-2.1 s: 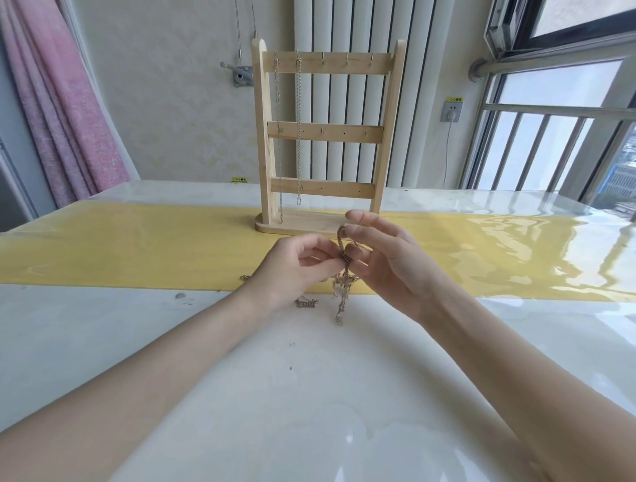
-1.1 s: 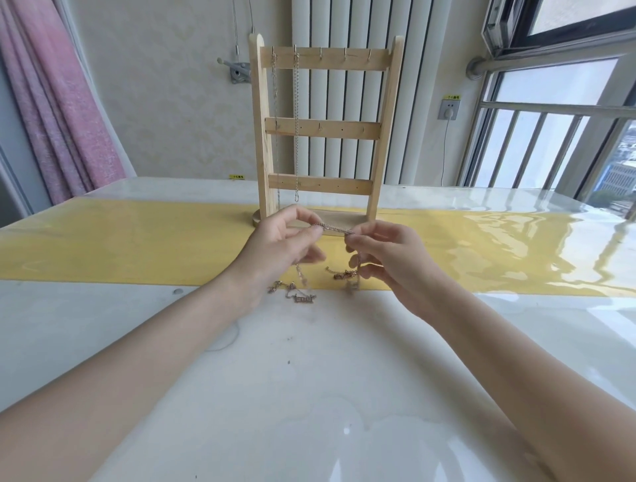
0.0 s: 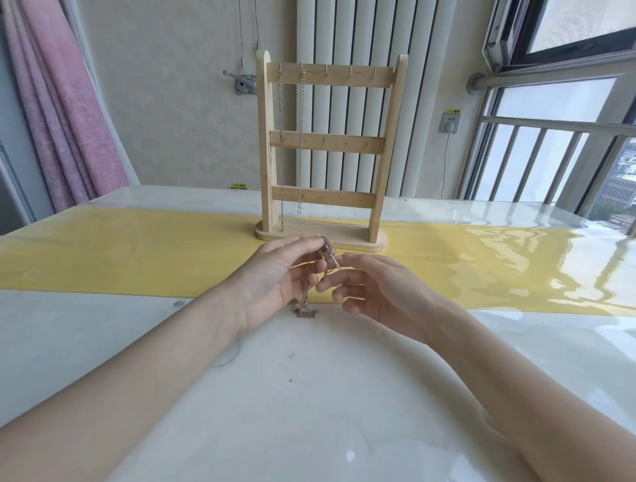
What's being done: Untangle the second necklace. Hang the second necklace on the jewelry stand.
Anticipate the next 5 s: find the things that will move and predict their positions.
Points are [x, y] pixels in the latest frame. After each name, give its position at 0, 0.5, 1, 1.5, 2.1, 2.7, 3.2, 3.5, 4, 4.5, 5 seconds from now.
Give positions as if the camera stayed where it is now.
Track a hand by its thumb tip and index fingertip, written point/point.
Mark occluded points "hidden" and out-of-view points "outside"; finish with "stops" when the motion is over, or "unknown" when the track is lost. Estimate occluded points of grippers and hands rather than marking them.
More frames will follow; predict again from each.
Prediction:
thin chain necklace with butterfly pendant: [328, 256] [331, 255] [335, 258] [326, 224] [327, 224] [324, 229] [320, 229] [311, 223] [315, 206] [323, 201] [310, 195]
left hand: [326, 241]/[333, 244] [329, 245]/[336, 248] [340, 230]/[348, 240] [351, 193]/[355, 193] [320, 244]/[320, 250] [340, 184]/[347, 194] [336, 190]/[345, 198] [329, 206]/[332, 218] [288, 227]/[293, 234] [288, 154]/[284, 168] [318, 131]/[307, 147]
right hand: [337, 258]/[321, 270] [337, 247]/[328, 252] [343, 206]/[338, 213] [331, 182]/[332, 184] [346, 156]/[347, 164] [328, 170]/[326, 172] [348, 187]/[342, 190] [370, 202]/[360, 203] [392, 161]/[382, 152] [390, 233]/[381, 227] [322, 138]/[306, 143]

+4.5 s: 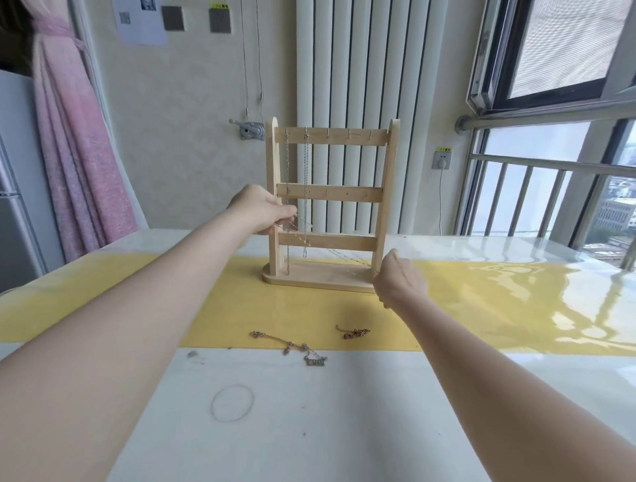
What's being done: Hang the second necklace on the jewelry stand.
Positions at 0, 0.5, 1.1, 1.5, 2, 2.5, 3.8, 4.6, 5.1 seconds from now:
thin chain necklace with butterfly pendant: [328, 248] [317, 244] [339, 222] [323, 212] [329, 188] [331, 201] [324, 204] [325, 214] [325, 214]
chain necklace with nameplate pendant: [298, 348] [298, 348] [298, 348] [298, 348] [298, 348] [298, 348] [298, 348] [298, 348] [313, 353]
left hand: [295, 208]/[292, 220] [322, 187]/[313, 202] [324, 175]/[319, 182] [318, 148]/[320, 150] [312, 126]/[314, 139] [317, 143]/[320, 157] [320, 258]/[321, 260] [320, 359]/[324, 345] [312, 343]/[318, 342]
right hand: [392, 276]/[384, 271] [327, 193]/[312, 197] [326, 171]/[321, 175] [318, 158]/[314, 163] [340, 116]/[328, 118] [341, 132]/[338, 134] [324, 263]/[324, 267] [336, 322]/[331, 325] [329, 360]/[333, 361]

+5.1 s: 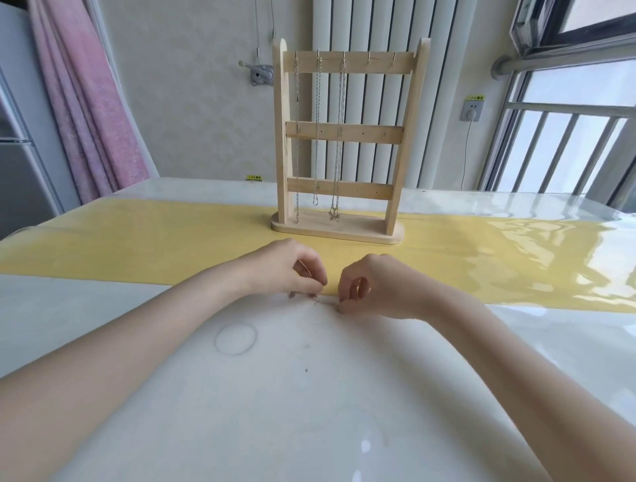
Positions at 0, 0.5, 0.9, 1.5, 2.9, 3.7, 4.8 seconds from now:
chain necklace with nameplate pendant: [320, 299] [325, 301] [334, 291] [341, 290] [349, 291] [347, 305] [350, 283]
left hand: [320, 289]/[325, 288] [323, 299]/[329, 298] [333, 279]/[337, 281] [348, 261]/[348, 270] [355, 260]/[349, 239] [353, 272]/[346, 241] [344, 252]/[331, 233]
right hand: [336, 305]/[341, 306] [327, 301]/[326, 301] [336, 283]/[341, 290] [349, 277]/[366, 288] [354, 266]/[359, 271] [349, 278]/[361, 281] [357, 253]/[368, 247]

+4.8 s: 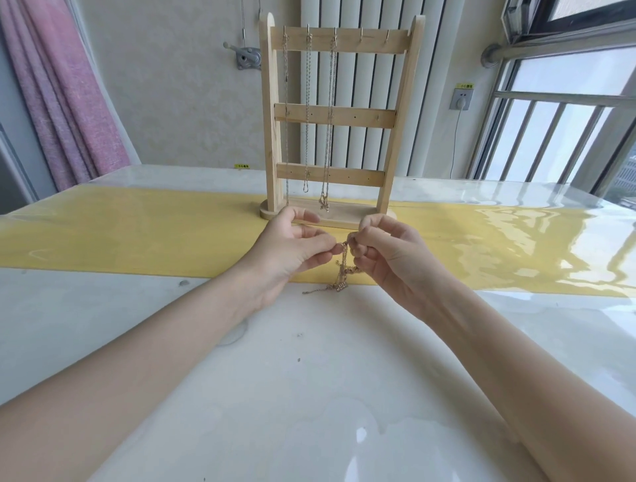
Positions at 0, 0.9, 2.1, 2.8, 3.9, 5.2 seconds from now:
chain necklace with nameplate pendant: [342, 270] [331, 274] [325, 242] [346, 242] [334, 252] [332, 248]
left hand: [336, 238]/[322, 218] [315, 254]/[328, 238] [313, 217]/[315, 217] [333, 233]/[337, 237] [337, 242]/[338, 240] [331, 237]/[323, 222]
right hand: [349, 239]/[361, 233] [357, 252]/[342, 253] [342, 223]/[344, 218] [348, 229]/[349, 209] [336, 244]/[344, 230] [343, 248]/[354, 231]

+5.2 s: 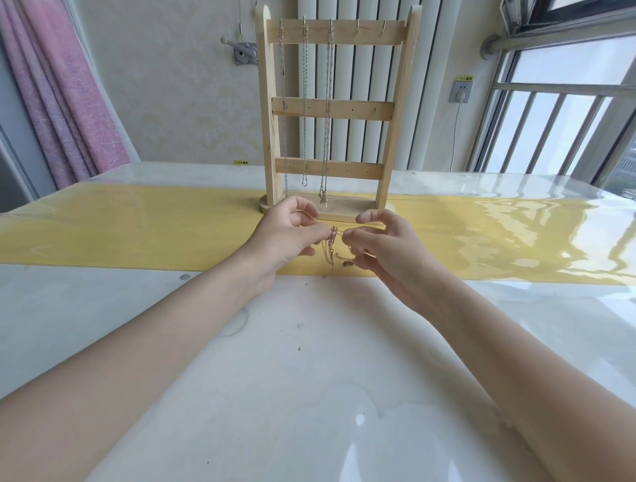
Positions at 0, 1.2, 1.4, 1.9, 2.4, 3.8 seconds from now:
chain necklace with nameplate pendant: [331, 241] [334, 242] [334, 239] [340, 234] [345, 239] [343, 233]
left hand: [329, 229]/[321, 214] [335, 225]/[324, 209] [334, 225]/[327, 208] [333, 230]/[337, 225] [339, 235]/[336, 235] [337, 227]/[337, 232]
right hand: [342, 240]/[353, 223] [334, 235]/[337, 239] [328, 242]/[334, 238] [340, 229]/[339, 235] [348, 229]/[343, 231] [355, 221]/[352, 215]

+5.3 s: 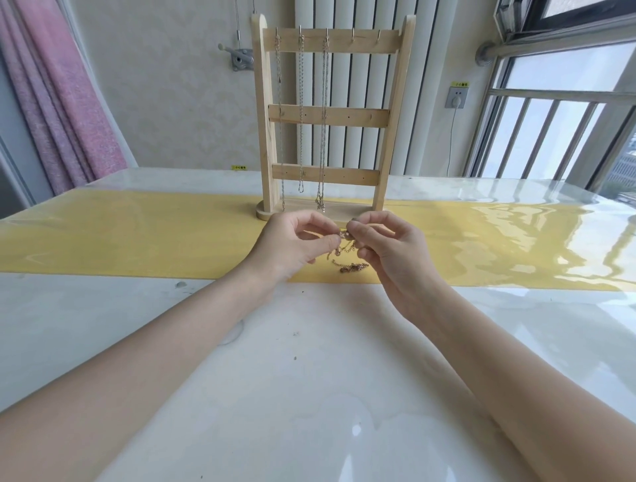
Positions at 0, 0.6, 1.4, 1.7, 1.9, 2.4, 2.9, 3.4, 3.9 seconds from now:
chain necklace with nameplate pendant: [344, 240] [340, 246] [332, 254] [325, 245] [332, 247] [332, 259] [335, 256] [331, 251] [323, 240]
left hand: [340, 235]/[339, 233] [337, 237]/[339, 234] [325, 222]/[316, 228] [332, 234]/[327, 214] [335, 242]/[334, 221] [337, 240]/[347, 229] [335, 250]/[339, 236] [332, 248]/[335, 238] [314, 228]/[315, 216]
right hand: [347, 226]/[358, 228] [341, 231]/[359, 217] [332, 244]/[334, 234] [339, 230]/[345, 222] [346, 229]/[350, 222] [333, 249]/[348, 229] [340, 251]/[347, 229] [336, 249]/[344, 226] [330, 254]/[332, 244]

